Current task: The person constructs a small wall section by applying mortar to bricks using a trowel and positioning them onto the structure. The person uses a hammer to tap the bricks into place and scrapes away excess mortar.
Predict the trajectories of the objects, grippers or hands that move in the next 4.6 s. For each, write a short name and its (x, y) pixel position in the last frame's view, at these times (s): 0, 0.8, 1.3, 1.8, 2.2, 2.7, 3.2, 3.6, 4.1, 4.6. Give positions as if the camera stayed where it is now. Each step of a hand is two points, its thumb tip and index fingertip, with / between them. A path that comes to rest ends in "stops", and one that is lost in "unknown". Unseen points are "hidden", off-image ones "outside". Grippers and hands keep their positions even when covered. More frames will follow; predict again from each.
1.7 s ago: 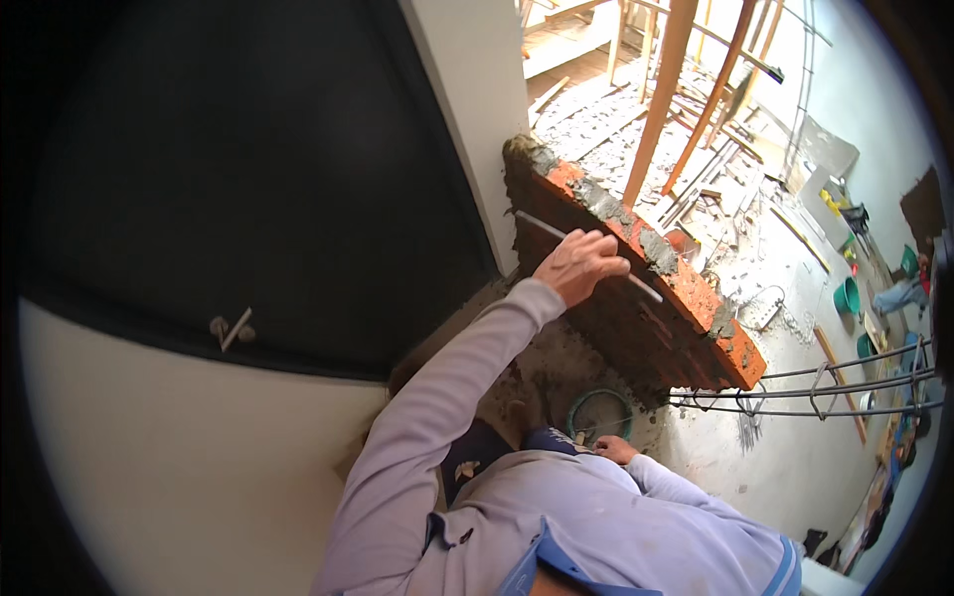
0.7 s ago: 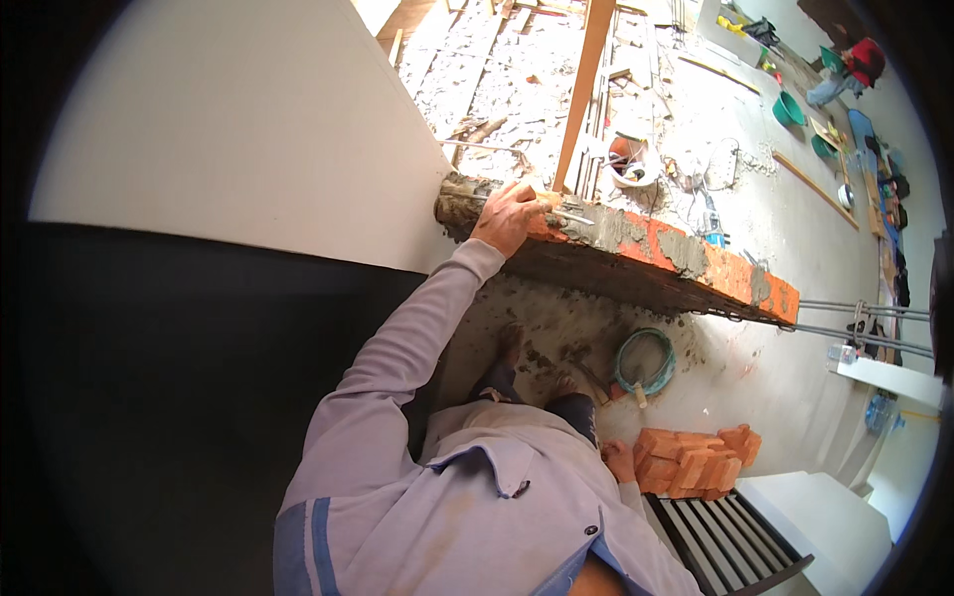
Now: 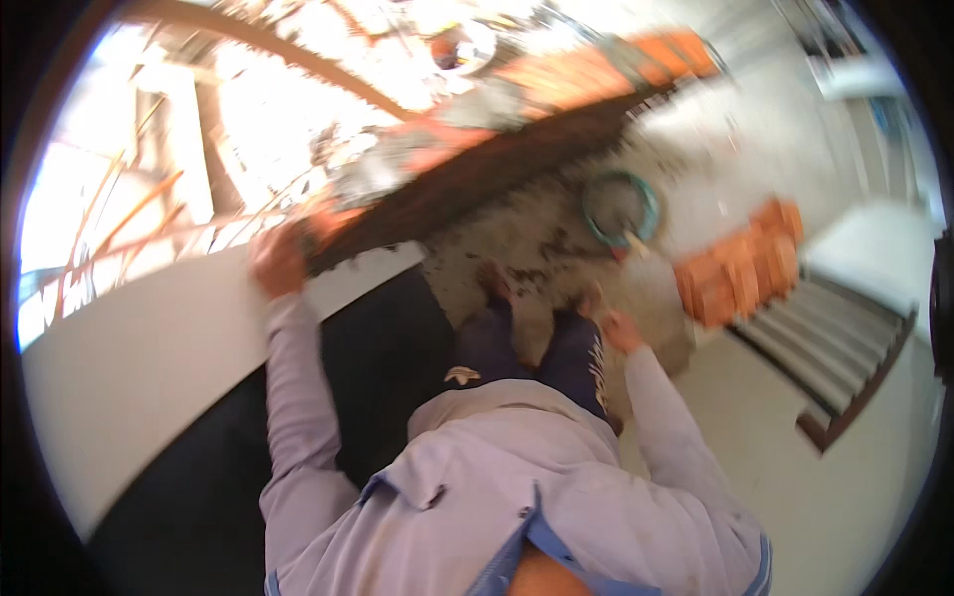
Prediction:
wooden-handled hammer: hidden (581, 247) (569, 257) (533, 285) (417, 241) (420, 245) (420, 238) (412, 238) (405, 247) (397, 254)
left hand: (293, 226)/(292, 223) (224, 242)/(209, 231) (261, 250)/(237, 234) (328, 236)/(287, 217) (350, 229)/(304, 208) (348, 233)/(309, 208) (348, 234)/(312, 210) (344, 238)/(306, 215) (352, 239)/(306, 215) (352, 240)/(305, 215)
right hand: (604, 320)/(604, 326) (579, 259)/(579, 249) (573, 260)/(574, 251) (531, 297)/(524, 278) (405, 213)/(407, 221) (399, 246)/(408, 191) (414, 172)/(399, 201) (398, 192)/(391, 216) (391, 198)/(389, 221) (391, 209)/(386, 231)

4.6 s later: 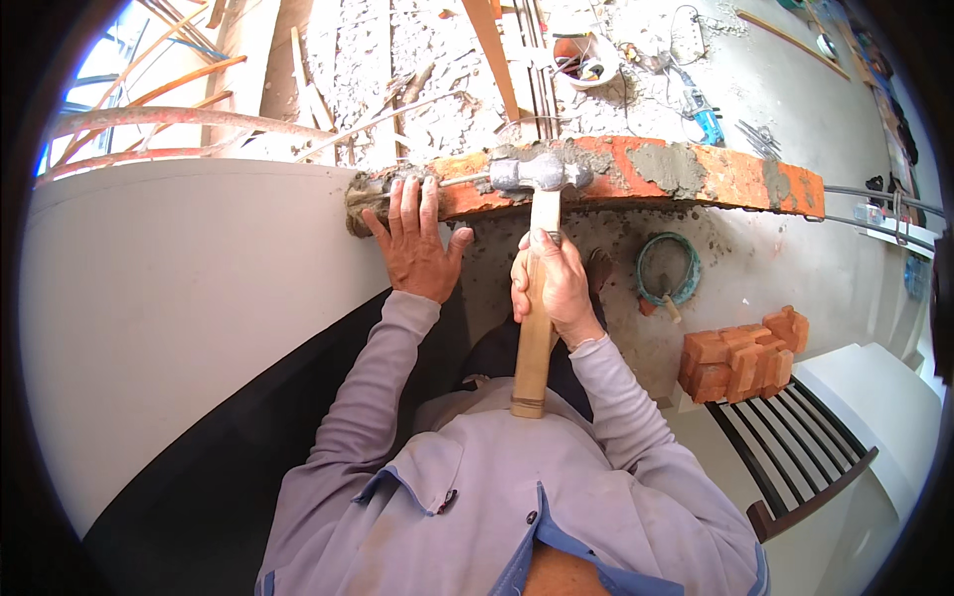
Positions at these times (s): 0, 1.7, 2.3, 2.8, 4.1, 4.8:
wooden-handled hammer: (540, 277) (584, 253) (560, 271) (553, 266) (562, 278) (550, 272)
left hand: (470, 233)/(433, 186) (464, 139)/(428, 97) (454, 124)/(422, 85) (450, 122)/(422, 81) unknown
right hand: (556, 234)/(531, 248) (596, 191)/(580, 192) (556, 234)/(548, 246) (560, 231)/(550, 243) (549, 226)/(542, 243) (558, 228)/(549, 242)

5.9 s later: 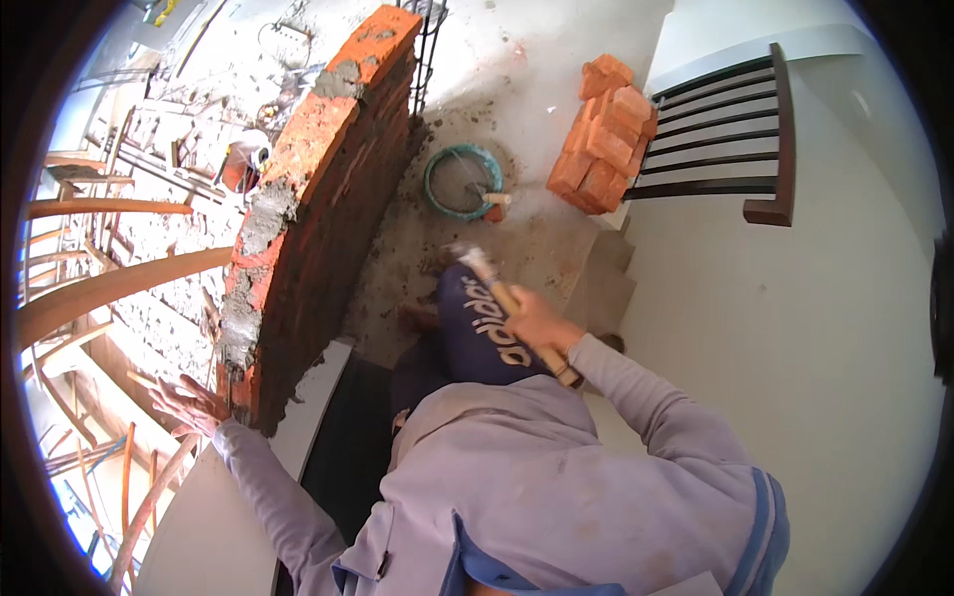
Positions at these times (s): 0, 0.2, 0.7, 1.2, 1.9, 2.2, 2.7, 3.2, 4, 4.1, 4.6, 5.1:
wooden-handled hammer: (514, 313) (557, 288) (534, 209) (461, 126) stops
masonry trowel: (484, 195) (484, 195) (484, 195) (484, 195) (489, 200) (477, 195) (469, 200) (492, 187) (466, 201) (473, 200) (506, 185) (244, 371)
left hand: (183, 376)/(157, 377) (218, 403)/(196, 394) (500, 386)/(467, 373) (507, 364)/(474, 363) (469, 367)/(445, 357) (461, 378)/(442, 368) (469, 376)/(452, 368) (475, 373)/(458, 366) (475, 377)/(457, 372) (477, 376)/(459, 371) (490, 365)/(468, 366) (451, 375)/(443, 378)
right hand: (506, 324)/(500, 296) (544, 297)/(543, 283) (525, 241)/(530, 239) (475, 149)/(473, 137) (483, 226)/(485, 211) (481, 224)/(484, 212) (478, 213)/(478, 215) (492, 205)/(491, 205) (474, 222)/(481, 218) (483, 221)/(489, 214) (548, 206)/(539, 195) (302, 322)/(286, 311)

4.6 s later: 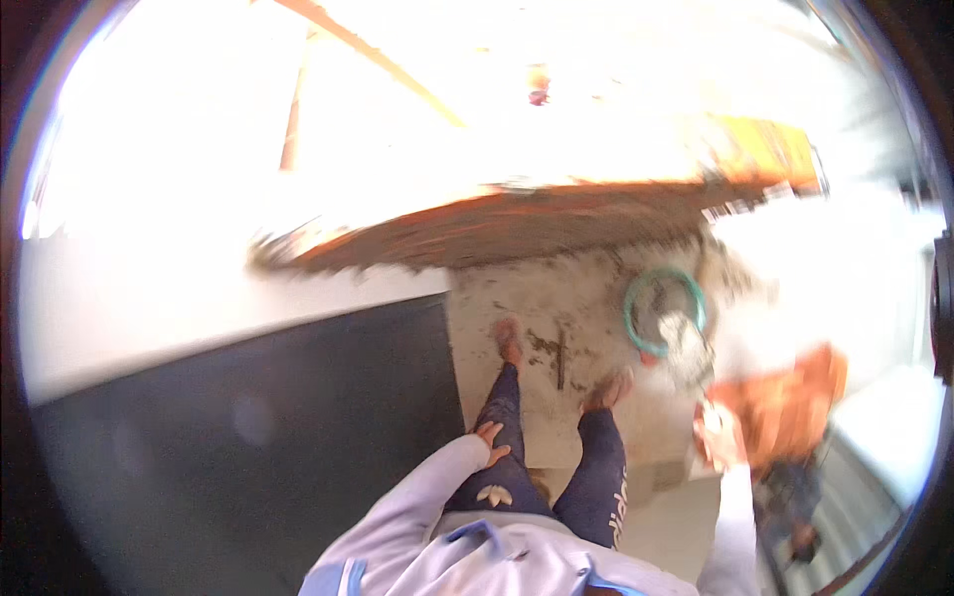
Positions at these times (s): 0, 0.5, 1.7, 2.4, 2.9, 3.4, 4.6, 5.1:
masonry trowel: (692, 370) (300, 266) (282, 305) (614, 379) (667, 319) (669, 338) (683, 394) (322, 217)
left hand: (507, 445)/(495, 423) (477, 413)/(472, 404) (456, 404)/(456, 396) (445, 446)/(435, 413) (472, 446)/(465, 403) (473, 438)/(466, 407) (468, 421)/(463, 389) (460, 407)/(452, 391)
right hand: (692, 421)/(699, 402) (393, 308)/(392, 279) (344, 354)/(342, 316) (606, 417)/(619, 413) (660, 338)/(665, 334) (660, 352)/(661, 356) (662, 442)/(670, 436) (425, 290)/(421, 260)

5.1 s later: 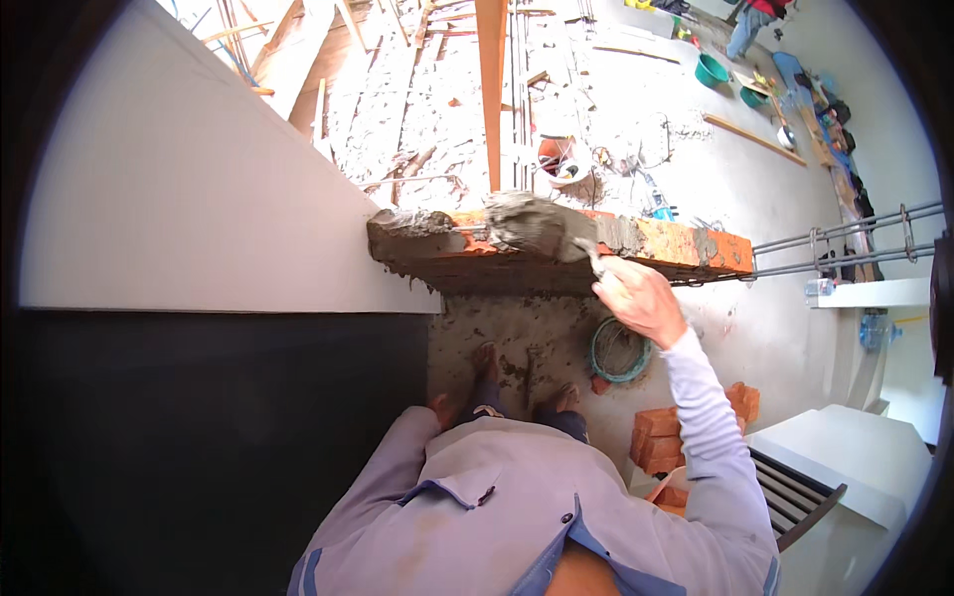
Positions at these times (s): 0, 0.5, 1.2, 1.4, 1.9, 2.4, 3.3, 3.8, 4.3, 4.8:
masonry trowel: (563, 237) (508, 220) (552, 270) (597, 293) (645, 378) (634, 358) (623, 367) (662, 361) (600, 233) (617, 235)
left hand: (456, 408)/(445, 396) (461, 406)/(458, 401) (431, 407)/(428, 403) (439, 415)/(436, 415) (492, 461)/(479, 425) (488, 454)/(476, 427) (496, 447)/(483, 421) (504, 460)/(485, 443) (470, 458)/(460, 446) (462, 414)/(458, 405)
right hand: (602, 291)/(602, 277) (557, 267)/(542, 233) (575, 307)/(584, 298) (615, 333)/(620, 329) (634, 409)/(638, 406) (626, 372)/(625, 373) (615, 386)/(615, 384) (686, 401)/(691, 398) (617, 260)/(613, 238) (662, 270)/(649, 249)

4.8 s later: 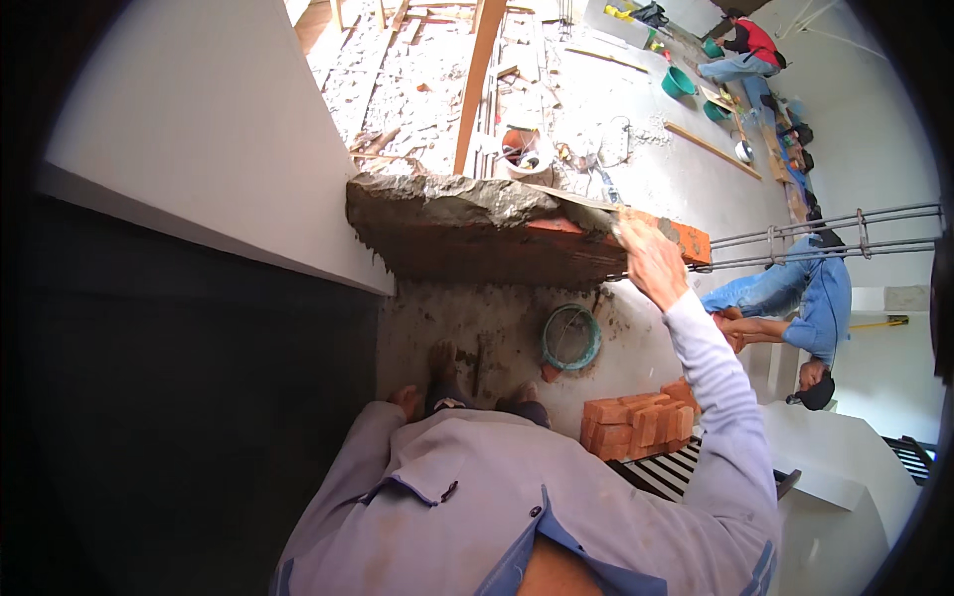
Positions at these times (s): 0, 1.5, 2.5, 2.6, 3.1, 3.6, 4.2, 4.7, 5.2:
masonry trowel: (593, 213) (582, 326) (551, 346) (554, 345) (616, 359) (615, 219) (654, 237) (575, 267) (597, 362)
left hand: (419, 396)/(414, 388) (452, 443)/(433, 420) (453, 436)/(434, 413) (454, 436)/(435, 413) (457, 442)/(443, 418) (433, 444)/(421, 446) (413, 391)/(408, 389) (381, 384)/(374, 383) (432, 451)/(412, 413)
right hand: (633, 247)/(623, 227) (580, 337)/(579, 339) (545, 361)/(545, 360) (547, 362)/(547, 361) (629, 397)/(626, 391) (633, 261)/(632, 247) (653, 286)/(656, 276) (582, 299)/(590, 303) (600, 383)/(601, 385)

